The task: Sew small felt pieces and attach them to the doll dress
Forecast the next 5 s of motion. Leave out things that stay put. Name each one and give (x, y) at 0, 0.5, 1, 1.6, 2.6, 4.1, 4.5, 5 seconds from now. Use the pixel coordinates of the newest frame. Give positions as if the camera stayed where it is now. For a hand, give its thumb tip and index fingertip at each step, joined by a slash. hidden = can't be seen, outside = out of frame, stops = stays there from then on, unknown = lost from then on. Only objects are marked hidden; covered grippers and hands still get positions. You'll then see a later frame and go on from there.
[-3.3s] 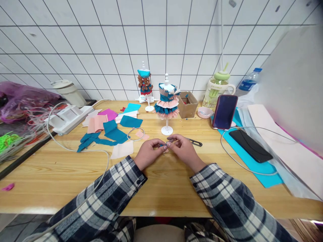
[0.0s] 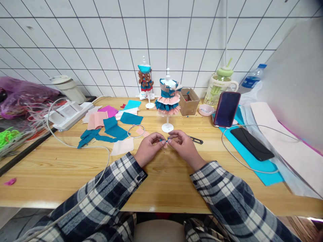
right hand: (168, 141)/(169, 135) (168, 143)/(169, 142) (168, 142)/(169, 140) (169, 140)/(170, 140) (170, 143)/(165, 140) (173, 144)/(167, 145) (171, 144)/(165, 140) (170, 139)/(170, 137)

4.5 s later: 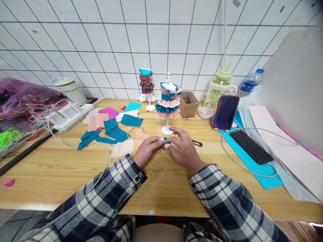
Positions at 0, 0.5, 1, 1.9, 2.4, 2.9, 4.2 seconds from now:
small teal and pink bow: (165, 143) (168, 143) (166, 146) (166, 142) (178, 108) (180, 95) (178, 99)
mini mannequin in teal and pink ruffled dress: (168, 104) (168, 104) (168, 104) (168, 104) (171, 103) (173, 99) (171, 102)
left hand: (164, 141)/(165, 146) (167, 143)/(165, 145) (166, 143)/(164, 144) (162, 138)/(162, 139) (170, 126)/(171, 129) (172, 127)/(172, 131) (171, 128)/(172, 132)
right hand: (171, 146)/(165, 143) (170, 141)/(169, 140) (167, 143)/(168, 143) (169, 140)/(169, 140) (181, 109)/(181, 108) (184, 95)/(184, 97) (183, 100)/(186, 96)

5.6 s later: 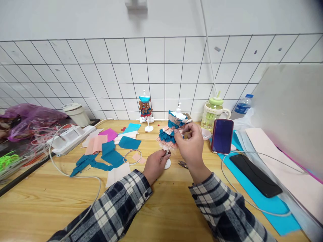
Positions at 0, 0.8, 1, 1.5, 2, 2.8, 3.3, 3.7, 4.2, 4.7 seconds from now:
small teal and pink bow: hidden (169, 128) (168, 128) (168, 129) (159, 159) (171, 175) (170, 173) (170, 173) hidden hidden
mini mannequin in teal and pink ruffled dress: (171, 132) (165, 130) (168, 130) (166, 131) (165, 132) stops
thin white tape roll: (132, 157) (132, 157) (132, 157) (132, 157) (132, 157) (134, 157) (131, 148) (145, 160) (129, 153) (144, 162)
small pink felt scrap: (136, 157) (136, 157) (136, 157) (136, 157) (136, 157) (136, 157) (132, 138) (148, 152) hidden hidden

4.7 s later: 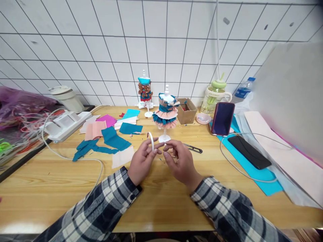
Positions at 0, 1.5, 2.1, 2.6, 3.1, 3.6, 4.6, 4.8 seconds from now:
small teal and pink bow: hidden hidden (174, 152) (169, 156) (168, 151) (168, 157) (165, 158) (164, 158)
thin white tape roll: (151, 141) (162, 148) (141, 141) stops
left hand: (157, 148)/(157, 138) (160, 155)/(162, 160) (148, 143)/(147, 140) (166, 159)/(166, 160) (164, 157)/(171, 153) (166, 159)/(168, 158) (164, 156)/(164, 157) (163, 156)/(163, 158)
right hand: (166, 155)/(166, 145) (170, 155)/(171, 157) (173, 150)/(174, 152) (170, 154)/(171, 153) (171, 154)/(168, 154) (170, 156)/(168, 158) (168, 158)/(164, 156) (167, 159)/(163, 157)

